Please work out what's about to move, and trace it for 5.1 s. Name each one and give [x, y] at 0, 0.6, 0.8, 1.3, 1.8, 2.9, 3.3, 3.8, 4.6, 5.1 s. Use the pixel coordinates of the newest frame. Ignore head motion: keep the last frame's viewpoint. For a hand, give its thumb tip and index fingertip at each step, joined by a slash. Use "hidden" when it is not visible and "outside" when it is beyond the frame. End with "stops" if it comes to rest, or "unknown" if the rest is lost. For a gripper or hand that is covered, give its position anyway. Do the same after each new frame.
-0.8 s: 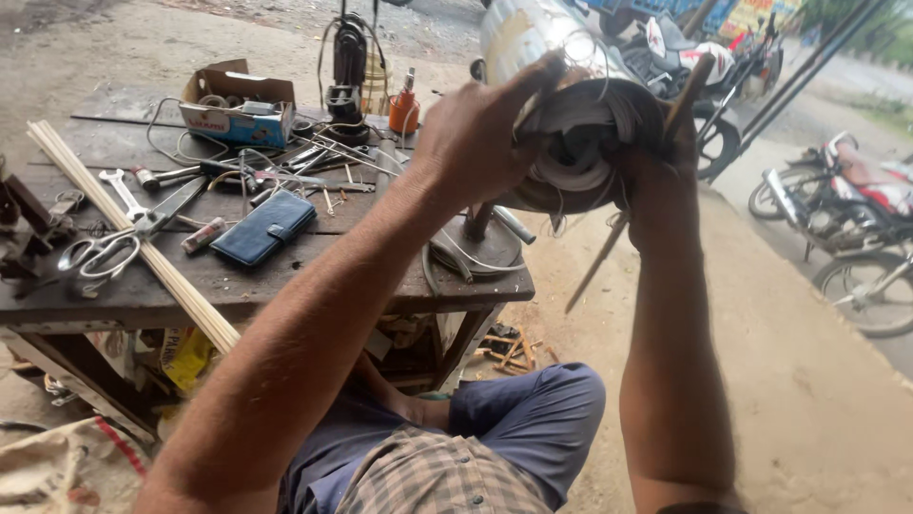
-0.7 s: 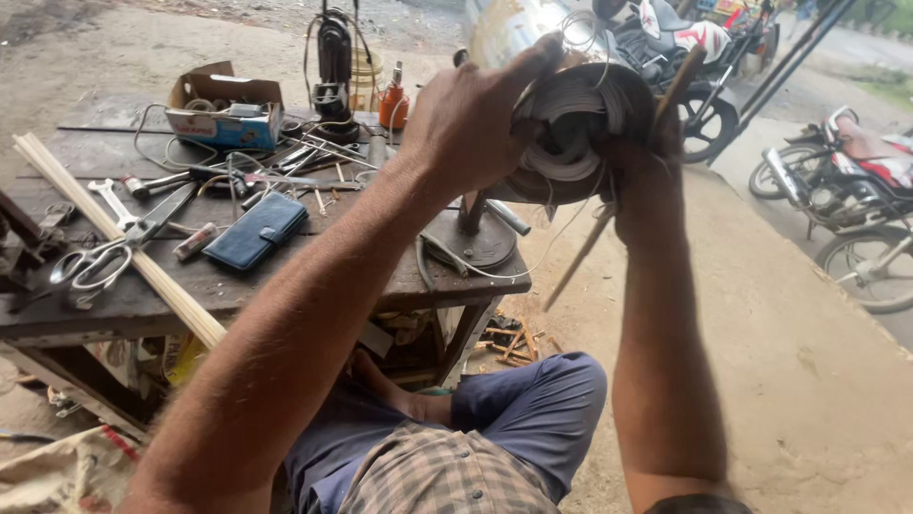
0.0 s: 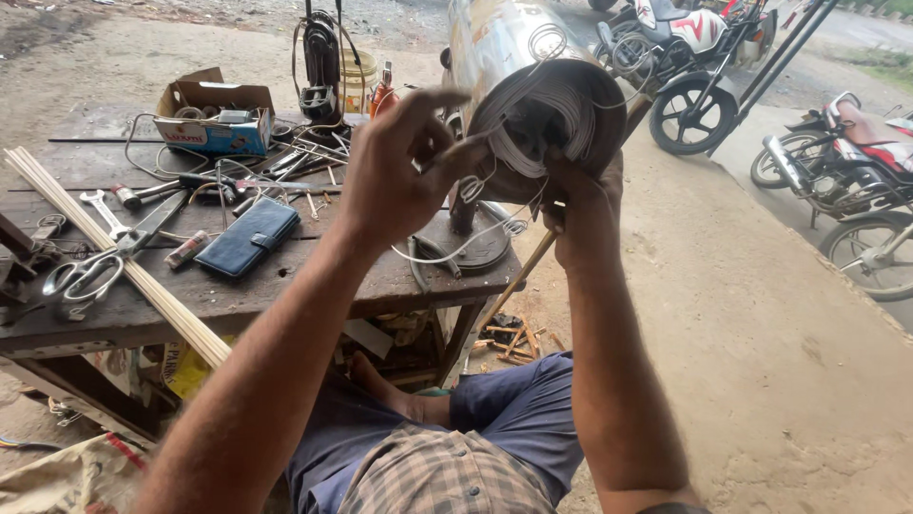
long wooden stick: [559, 221] [806, 333] [752, 283] [690, 216] [777, 318] [762, 351] [753, 365] [743, 355] [616, 221] [559, 180]
cylindrical metal motor housing with white wire windings: [528, 83] [523, 74] [523, 74] [523, 74] [523, 74] [523, 74] [525, 72] [528, 76] [553, 77] [545, 94]
left hand: [480, 152]/[466, 99] [482, 227]/[485, 203] [516, 244]/[526, 218] [527, 185]/[547, 144] [529, 190]/[549, 150] [558, 221]/[554, 150] [535, 169]/[450, 104] [520, 174]/[446, 91] [479, 182]/[494, 36] [472, 185]/[528, 28]
right hand: [557, 156]/[582, 131] outside outside/[902, 417] [700, 132]/[643, 161] outside/[779, 287] [856, 498]/[676, 360] outside/[671, 370] outside/[677, 375] [573, 223]/[582, 203] [489, 188]/[597, 107]

